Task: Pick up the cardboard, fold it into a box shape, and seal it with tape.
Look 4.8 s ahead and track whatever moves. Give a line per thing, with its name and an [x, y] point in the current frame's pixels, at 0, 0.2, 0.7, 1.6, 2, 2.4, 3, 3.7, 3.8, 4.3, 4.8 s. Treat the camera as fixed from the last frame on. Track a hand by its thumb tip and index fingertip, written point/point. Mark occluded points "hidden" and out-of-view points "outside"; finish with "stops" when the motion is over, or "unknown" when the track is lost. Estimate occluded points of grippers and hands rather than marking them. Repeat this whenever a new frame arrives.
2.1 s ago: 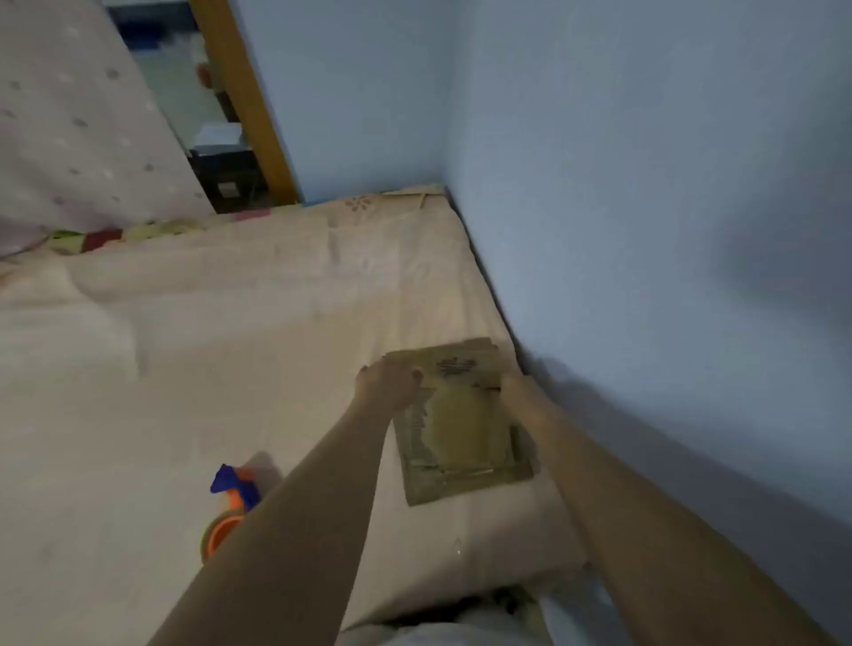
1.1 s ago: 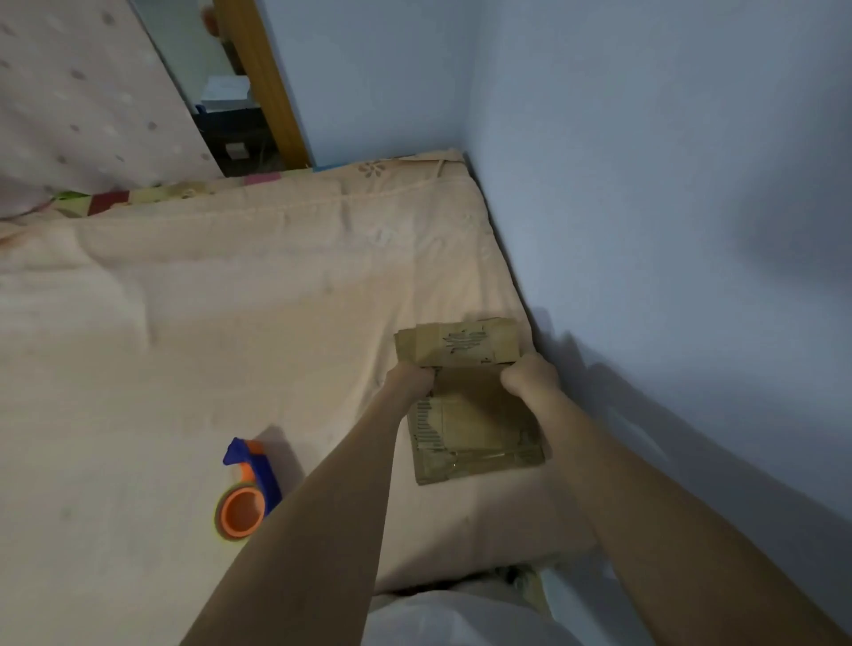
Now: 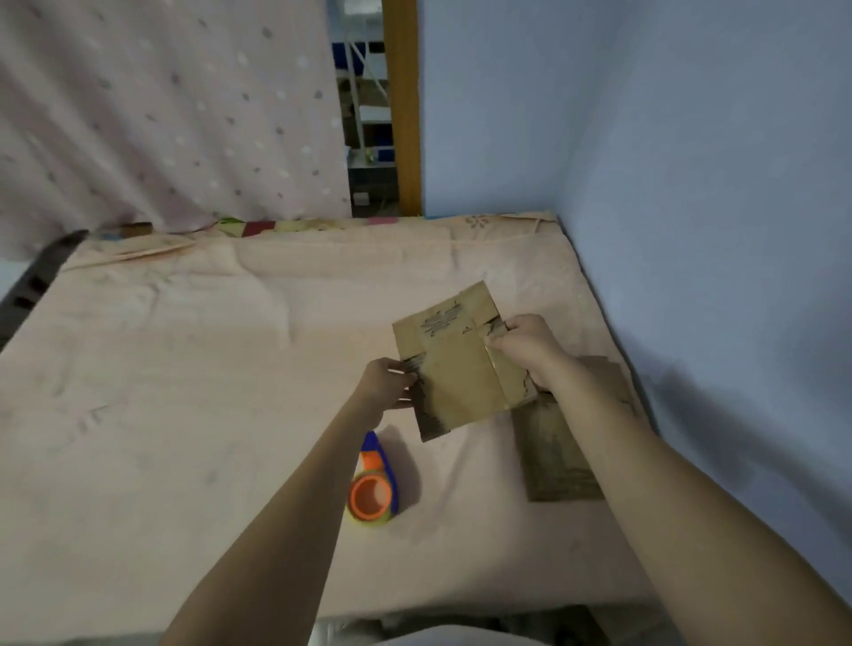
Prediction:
small brown cardboard box: [463, 361] [396, 350] [320, 354] [445, 361] [457, 377] [456, 384] [451, 392] stops
left hand: [412, 378]/[410, 372] [347, 371]/[338, 369] [273, 351]/[280, 342] [384, 354]/[394, 342] [417, 351]/[410, 343] [414, 348]/[413, 344] [421, 376]/[419, 362] [422, 393]/[417, 382] [419, 392]/[419, 382] [429, 384]/[417, 386] [432, 392]/[426, 374]
right hand: [488, 341]/[490, 345] [411, 328]/[411, 323] [335, 344]/[333, 337] [487, 370]/[487, 364] [485, 388]/[489, 370] [503, 362]/[493, 368] [486, 377]/[493, 371] [481, 391]/[488, 375] [479, 372]/[483, 364] [452, 389]/[469, 372] [471, 393]/[489, 375]

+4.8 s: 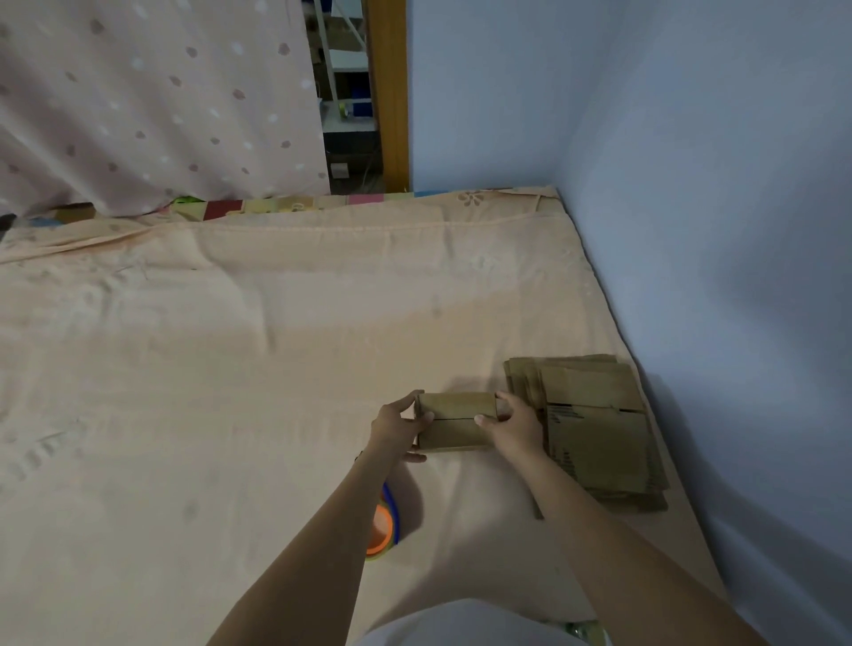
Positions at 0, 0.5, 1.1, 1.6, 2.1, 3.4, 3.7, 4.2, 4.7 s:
small brown cardboard box: [457, 420] [448, 389] [445, 381] [455, 389] [446, 394] [448, 406] [443, 413] [440, 423] [444, 412]
left hand: [434, 414]/[426, 392] [420, 401]/[416, 368] [422, 384]/[422, 379] [431, 417]/[415, 355] [430, 432]/[415, 374] [415, 435]/[415, 394] [412, 441]/[409, 397] [395, 405]/[403, 402] [421, 406]/[409, 400]
right hand: [477, 415]/[495, 390] [477, 405]/[493, 364] [471, 411]/[465, 355] [476, 420]/[473, 381] [462, 437]/[489, 402] [478, 387]/[460, 404] [482, 377]/[475, 386] [475, 407]/[475, 387] [493, 404]/[487, 395]

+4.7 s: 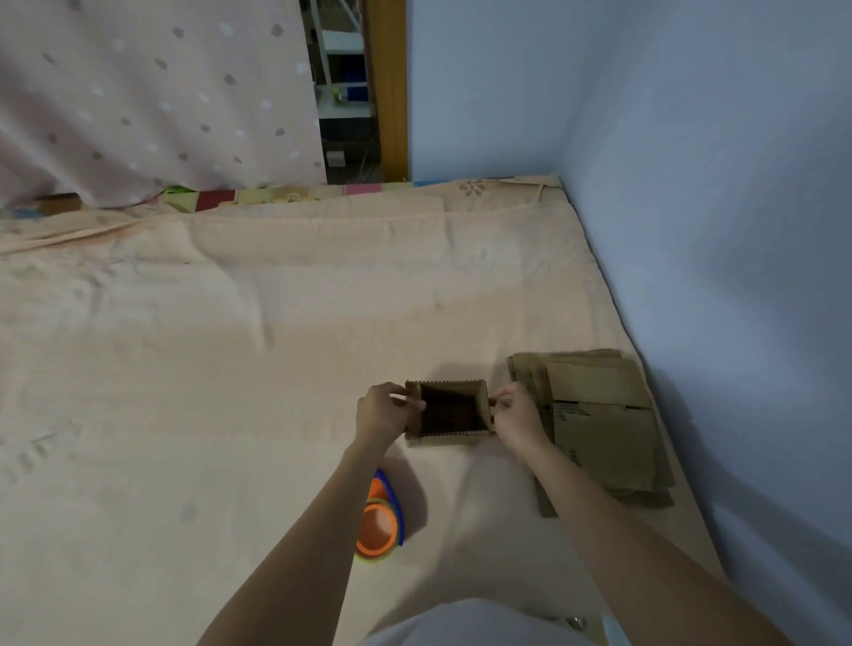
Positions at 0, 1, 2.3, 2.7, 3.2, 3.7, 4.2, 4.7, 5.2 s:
blue and orange tape dispenser: [381, 514] [381, 514] [381, 514] [376, 508] [371, 499] [359, 466] [354, 462] [398, 375] [431, 386]
left hand: [425, 406]/[412, 399] [398, 405]/[406, 405] [388, 416]/[388, 425] [376, 496]/[368, 497] [389, 524]/[378, 506] [363, 482]/[337, 463] [360, 487]/[350, 458] [384, 407]/[384, 365] [410, 422]/[412, 377]
right hand: [498, 403]/[492, 393] [458, 426]/[476, 371] [446, 424]/[441, 388] [440, 427]/[442, 389] [441, 425]/[442, 387] [443, 423]/[441, 385] [442, 422]/[441, 386] [467, 400]/[452, 390] [470, 419]/[461, 389]

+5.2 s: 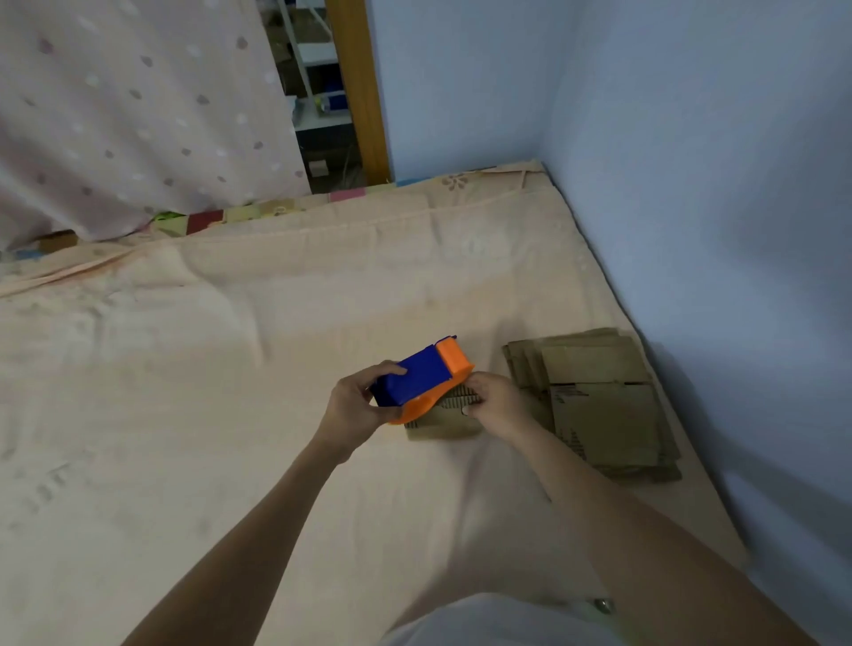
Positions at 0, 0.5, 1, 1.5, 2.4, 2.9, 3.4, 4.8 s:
left hand: [405, 418]/[403, 374] [382, 417]/[384, 366] [382, 416]/[391, 369] [390, 419]/[402, 371] [388, 426]/[401, 376] [383, 425]/[394, 376] [391, 422]/[400, 375] [386, 410]/[413, 366]
right hand: [468, 410]/[456, 382] [470, 411]/[470, 394] [464, 377]/[459, 389] [472, 388]/[468, 385] [496, 402]/[494, 402] [485, 402]/[482, 404] [489, 408]/[483, 406] [470, 409]/[476, 403]

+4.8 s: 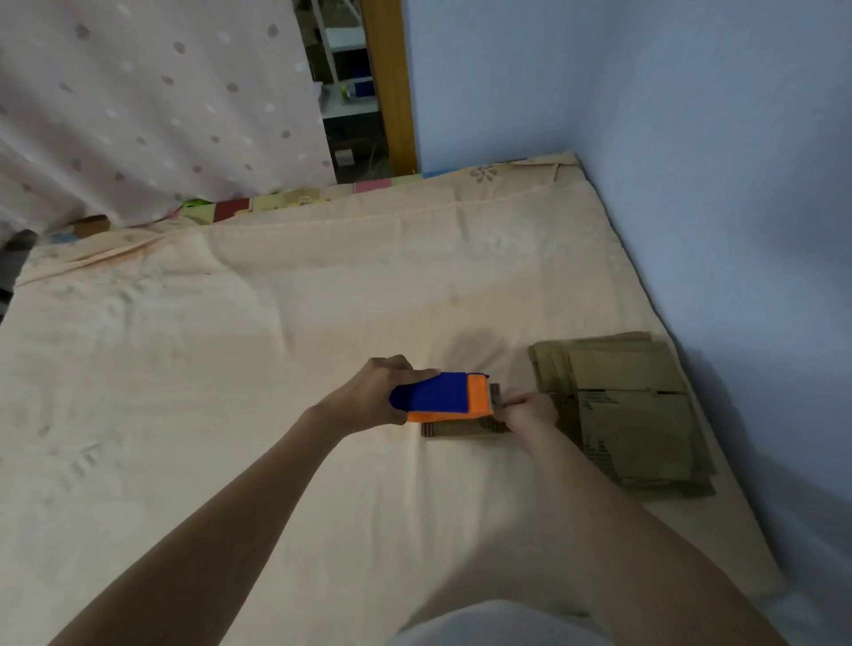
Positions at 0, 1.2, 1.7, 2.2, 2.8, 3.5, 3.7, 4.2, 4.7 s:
blue and orange tape dispenser: [441, 397] [411, 404] [409, 406] [410, 407] [412, 407] [411, 402] [410, 405] [406, 409] [398, 404]
left hand: [409, 410]/[438, 366] [382, 409]/[416, 380] [376, 414]/[407, 385] [378, 411]/[409, 388] [380, 413]/[412, 390] [374, 413]/[405, 390] [369, 419]/[402, 395] [374, 418]/[404, 393] [365, 416]/[396, 389]
right hand: [493, 411]/[500, 406] [495, 407]/[493, 383] [492, 445]/[471, 397] [486, 465]/[472, 407] [478, 447]/[470, 399] [483, 484]/[473, 424] [480, 471]/[473, 416] [477, 482]/[470, 420] [474, 448]/[469, 396]

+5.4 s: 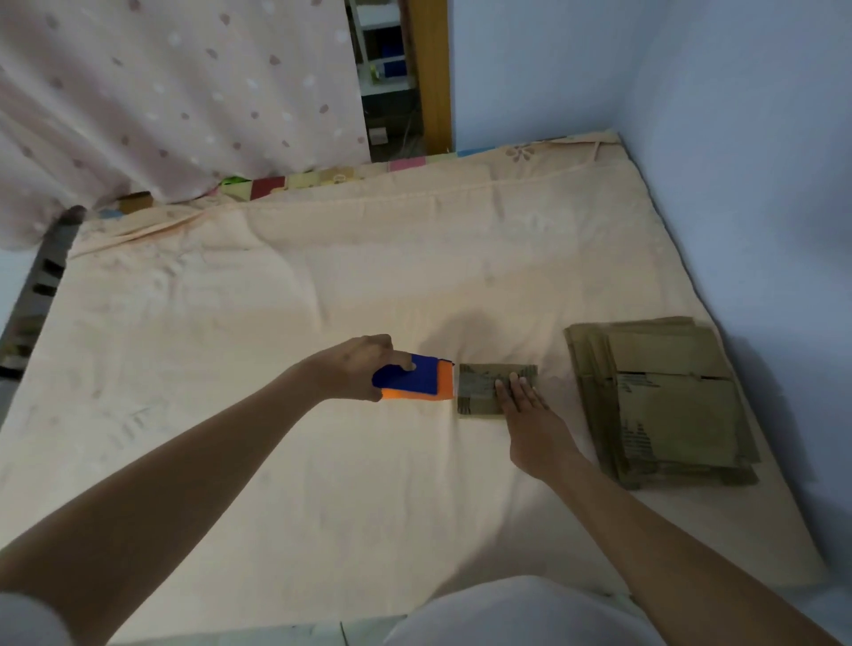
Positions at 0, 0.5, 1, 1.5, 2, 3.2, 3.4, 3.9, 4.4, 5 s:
blue and orange tape dispenser: [413, 377] [418, 376] [408, 382] [416, 381] [379, 364] [392, 411] stops
left hand: [376, 386]/[409, 365] [385, 384]/[419, 364] [370, 393]/[405, 371] [395, 382]/[425, 364] [386, 383]/[385, 365] [459, 386]/[468, 385] [459, 384]/[467, 389] [467, 382]/[467, 396] [471, 380]/[461, 392] [472, 368]/[483, 389]
right hand: [512, 421]/[506, 371] [509, 427]/[505, 374] [515, 424]/[506, 373] [507, 427]/[505, 373] [507, 426]/[505, 373] [509, 429]/[505, 372] [508, 428]/[504, 373] [522, 376]/[539, 377] [528, 377]/[531, 383] [501, 356]/[493, 363]

